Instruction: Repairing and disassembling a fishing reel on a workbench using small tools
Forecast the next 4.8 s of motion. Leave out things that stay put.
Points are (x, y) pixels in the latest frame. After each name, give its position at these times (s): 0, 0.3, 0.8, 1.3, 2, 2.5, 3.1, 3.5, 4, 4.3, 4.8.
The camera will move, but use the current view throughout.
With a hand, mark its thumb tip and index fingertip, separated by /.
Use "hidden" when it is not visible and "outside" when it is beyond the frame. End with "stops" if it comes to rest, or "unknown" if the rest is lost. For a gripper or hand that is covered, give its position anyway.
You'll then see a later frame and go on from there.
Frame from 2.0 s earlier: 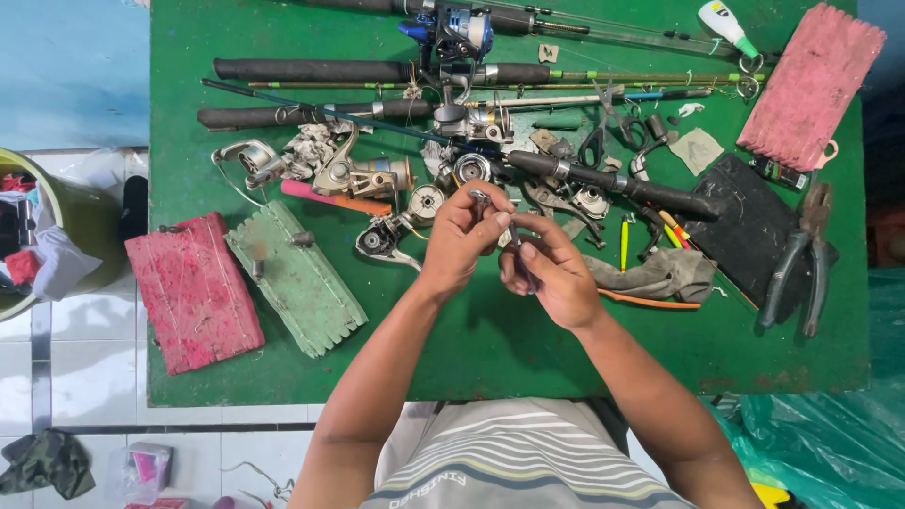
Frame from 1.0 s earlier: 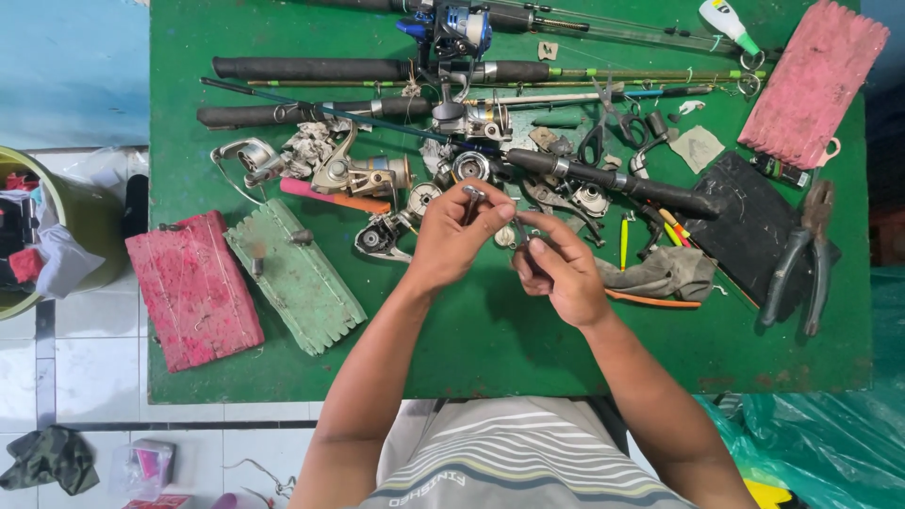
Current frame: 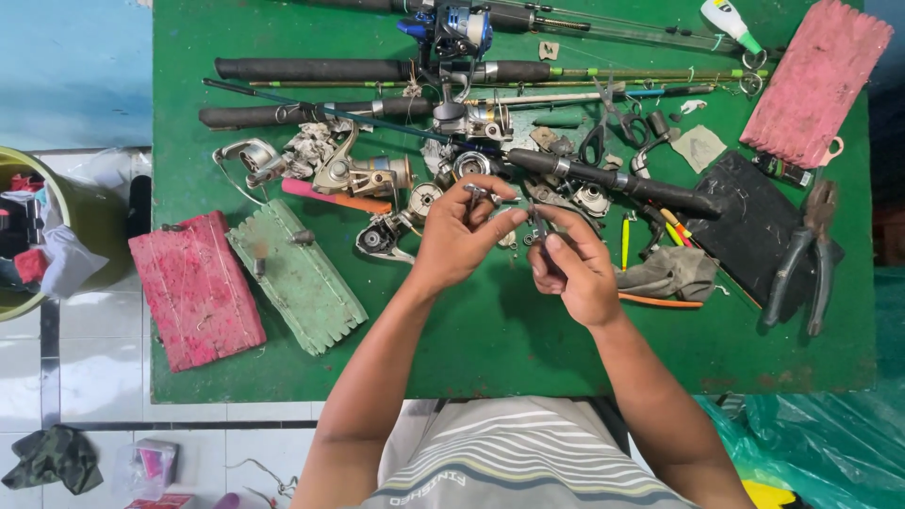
small dark-handled screwdriver: (537, 230) (536, 237) (530, 244) (514, 252) (529, 241) (527, 240) (534, 240) (536, 222) (529, 226) (528, 230) (527, 233)
small metal slider block: (477, 189) (474, 190) (485, 198) (469, 202) (481, 196) (488, 197) (486, 199) (491, 191) (497, 181) (510, 190) (512, 194)
left hand: (523, 217)/(511, 198) (514, 207)/(504, 206) (530, 219)/(524, 213) (503, 202)/(502, 231) (519, 220)/(520, 213) (523, 220)/(526, 211) (528, 225)/(516, 215) (496, 196)/(501, 151) (491, 193)/(514, 162) (503, 201)/(527, 171) (504, 206)/(532, 180)
right hand: (553, 239)/(536, 206) (550, 239)/(533, 207) (543, 247)/(527, 215) (525, 256)/(506, 231) (539, 250)/(526, 218) (539, 252)/(527, 216) (539, 253)/(532, 216) (550, 236)/(537, 194) (540, 239)/(524, 200) stops

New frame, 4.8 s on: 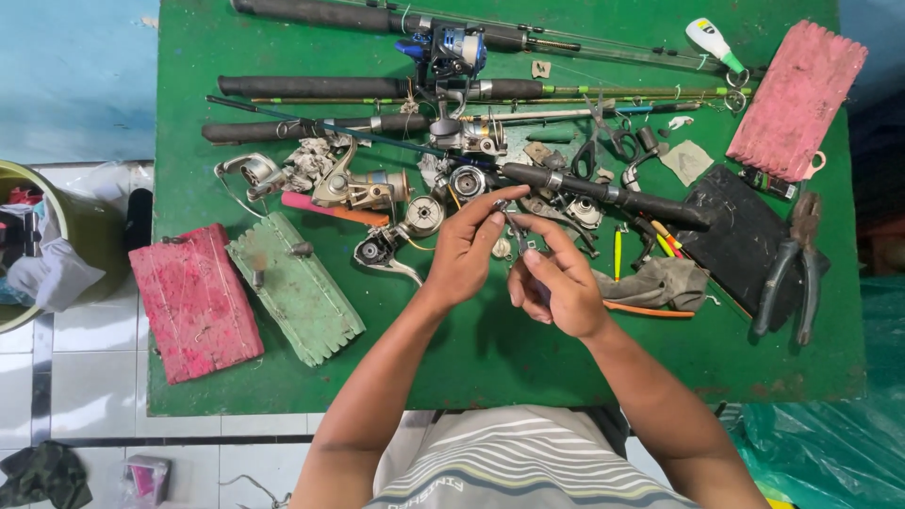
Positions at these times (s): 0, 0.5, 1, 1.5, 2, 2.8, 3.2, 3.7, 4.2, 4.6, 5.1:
small dark-handled screwdriver: (520, 243) (519, 244) (521, 249) (514, 239) (528, 235) (520, 224) (521, 226) (511, 229) (505, 227) (512, 229) (529, 226)
small metal slider block: (505, 205) (506, 208) (506, 206) (494, 208) (501, 209) (497, 194) (498, 200) (495, 203) (486, 202) (490, 204) (497, 213)
left hand: (497, 216)/(524, 191) (493, 218)/(518, 199) (487, 219)/(515, 198) (484, 218)/(512, 203) (495, 218)/(524, 207) (493, 207)/(519, 182) (493, 211)/(523, 189) (490, 215)/(515, 203) (482, 214)/(506, 206) (485, 216)/(508, 207) (491, 226)/(514, 210)
right hand: (533, 254)/(514, 216) (530, 256)/(513, 214) (529, 253)/(510, 218) (521, 249)/(506, 221) (536, 247)/(508, 223) (536, 245)/(514, 204) (539, 247)/(513, 208) (523, 241)/(506, 219) (514, 238)/(494, 216) (524, 238)/(497, 215) (557, 238)/(505, 213)

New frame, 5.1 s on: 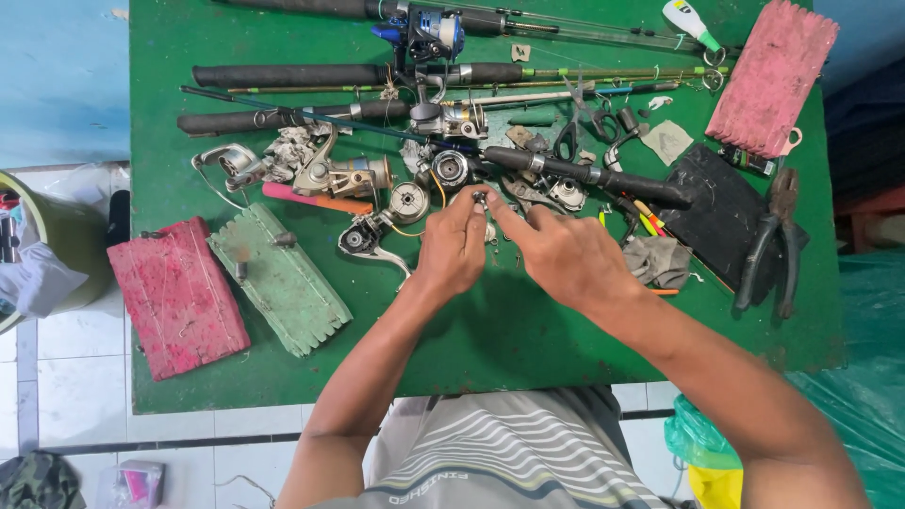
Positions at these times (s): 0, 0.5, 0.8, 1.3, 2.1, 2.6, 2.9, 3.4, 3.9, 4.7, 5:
small dark-handled screwdriver: (512, 211) (510, 209) (503, 210) (494, 202) stops
left hand: (474, 211)/(497, 195) (484, 213)/(509, 198) (481, 209)/(503, 190) (470, 207)/(492, 174) (465, 204)/(487, 174) (464, 202)/(488, 173) (465, 202)/(490, 175) (468, 203)/(496, 177) stops
right hand: (540, 222)/(487, 198) (524, 220)/(537, 220) (524, 211)/(521, 222) (507, 209)/(511, 199) (496, 202)/(500, 189) (495, 208)/(495, 194) (496, 201)/(489, 188) (504, 190)/(499, 199) (502, 201)/(497, 193) (498, 198)/(490, 191) (499, 198)/(493, 202)

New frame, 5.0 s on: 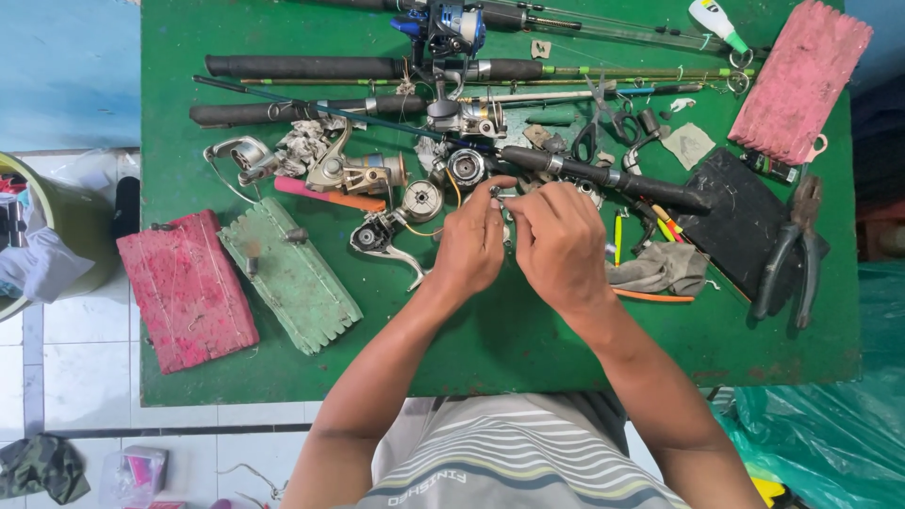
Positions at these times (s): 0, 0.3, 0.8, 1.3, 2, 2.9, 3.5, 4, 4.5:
small dark-handled screwdriver: (506, 201) (528, 214) (527, 214) (524, 213) (514, 204) (511, 198) (555, 222) (551, 268) (548, 263)
small metal slider block: (498, 195) (501, 194) (498, 189) (495, 187) (504, 197) (501, 192) (515, 203) (528, 211) (534, 212)
left hand: (489, 207)/(514, 182) (495, 207)/(523, 187) (491, 200)/(519, 179) (491, 201)/(519, 175) (497, 209)/(522, 185) (493, 203)/(515, 175) (505, 218)/(534, 180) (519, 220)/(543, 186) (528, 223)/(541, 174)
right hand: (516, 201)/(510, 205) (513, 204)/(512, 198) (522, 209)/(505, 191) (523, 211)/(503, 193) (526, 199)/(521, 203) (518, 203)/(517, 196) (521, 215)/(521, 210) (536, 212)/(535, 213) (544, 211)/(542, 210)

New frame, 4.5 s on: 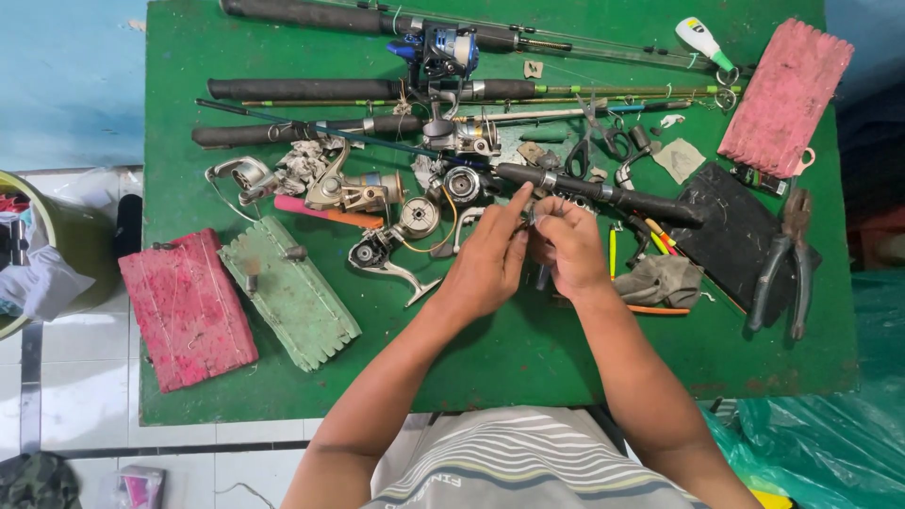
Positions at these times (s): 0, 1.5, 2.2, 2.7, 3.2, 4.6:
small dark-handled screwdriver: (543, 271) (578, 233) (574, 237) (558, 263) (569, 256) (547, 251)
left hand: (522, 232)/(533, 185) (525, 278)/(522, 275) (512, 282)/(543, 215) (499, 256)/(506, 185) (501, 253)/(534, 224) (512, 264)/(507, 259)
right hand: (538, 221)/(535, 219) (580, 224)/(583, 227) (569, 222)/(576, 228) (525, 251)/(535, 254) (550, 239)/(554, 244) (539, 259)/(548, 254)

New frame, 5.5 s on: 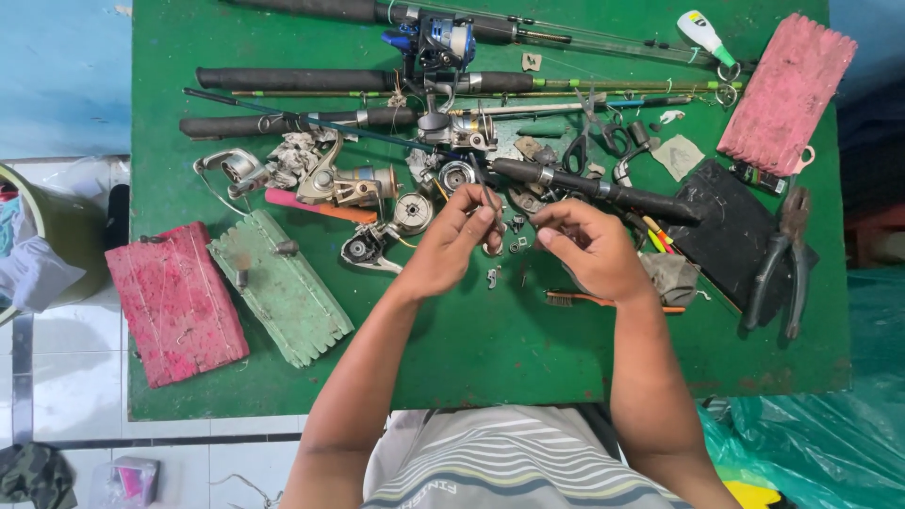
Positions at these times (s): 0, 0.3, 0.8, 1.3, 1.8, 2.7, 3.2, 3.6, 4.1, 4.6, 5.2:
small dark-handled screwdriver: (568, 232) (559, 234) (548, 244) (532, 255) (531, 257) (526, 248) (524, 244) (531, 238) (541, 231) (588, 205) (551, 231)
thin metal reel shaft: (481, 184) (502, 202) (511, 229) (481, 259) (479, 261) (479, 261) (479, 261) (479, 261) (479, 261) hidden hidden
open silver reel body with foot: (365, 247) (365, 247) (365, 247) (365, 247) (365, 247) (365, 247) (365, 247) (359, 245) (373, 279) (491, 232) (480, 232)
left hand: (483, 210)/(493, 208) (509, 224)/(506, 216) (517, 234)/(514, 207) (397, 175)/(411, 172) (384, 175)/(406, 180) (367, 196)/(364, 174) (364, 259)/(347, 229) (363, 283)/(356, 222) (381, 312)/(389, 246) (499, 268)/(498, 197) (496, 270)/(481, 194)
right hand: (545, 237)/(536, 224) (531, 234)/(521, 221) (521, 248)/(520, 240) (521, 259)/(524, 255) (523, 265)/(526, 258) (513, 254)/(509, 238) (518, 246)/(516, 231) (523, 240)/(517, 229) (534, 233)/(520, 213) (595, 211)/(582, 189) (534, 231)/(527, 223)

